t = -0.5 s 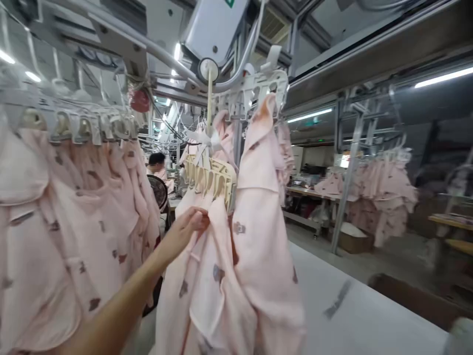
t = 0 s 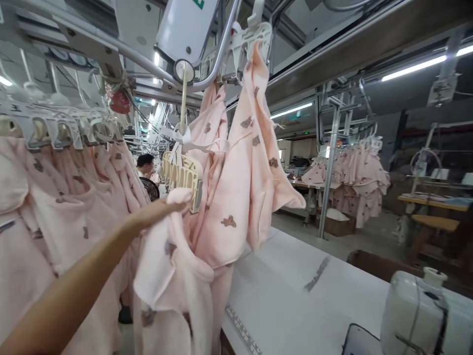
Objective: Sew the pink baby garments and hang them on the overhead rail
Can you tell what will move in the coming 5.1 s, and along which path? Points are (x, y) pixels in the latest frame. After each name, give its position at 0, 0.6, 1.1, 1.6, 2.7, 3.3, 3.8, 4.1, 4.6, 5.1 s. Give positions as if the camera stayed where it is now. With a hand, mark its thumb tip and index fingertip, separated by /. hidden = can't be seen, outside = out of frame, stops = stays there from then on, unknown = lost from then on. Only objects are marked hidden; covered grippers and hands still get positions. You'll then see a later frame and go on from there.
pink fleece baby garment with bear print: (174, 281) (276, 285) outside outside outside outside outside outside outside outside
left hand: (188, 211)/(187, 209) (230, 162)/(240, 152) outside/(324, 340) outside outside outside outside outside outside outside

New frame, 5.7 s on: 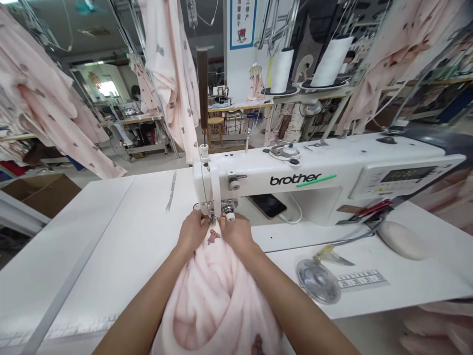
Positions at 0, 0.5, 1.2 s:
pink fleece baby garment with bear print: (216, 296) (215, 295) (217, 285)

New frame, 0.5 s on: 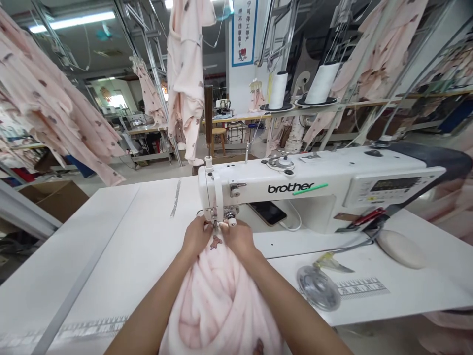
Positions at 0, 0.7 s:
pink fleece baby garment with bear print: (218, 301) (220, 291)

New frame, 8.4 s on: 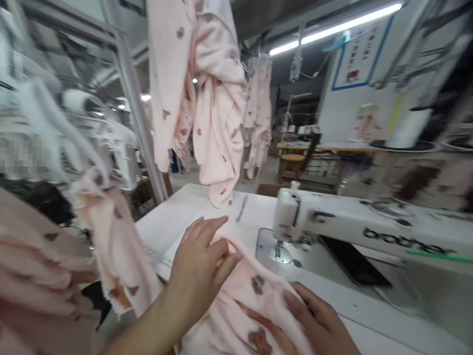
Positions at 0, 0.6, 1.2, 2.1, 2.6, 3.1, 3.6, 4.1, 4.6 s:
pink fleece baby garment with bear print: (248, 311) (253, 325) (260, 326) (268, 326) (269, 315) (269, 307) (268, 301) (268, 305) (268, 309)
left hand: (243, 254)/(236, 257) (263, 284)/(269, 296) (284, 297)/(292, 307) (283, 278)/(291, 275) (282, 256)/(278, 262) (277, 248)/(279, 252) (274, 245)/(278, 248) (276, 244)/(279, 246) (276, 241)/(278, 242)
right hand: (287, 293)/(281, 304) (292, 294)/(284, 300) (294, 291)/(300, 303) (291, 282)/(280, 289) (290, 259)/(293, 268) (291, 254)/(291, 257) (293, 253)/(291, 256) stops

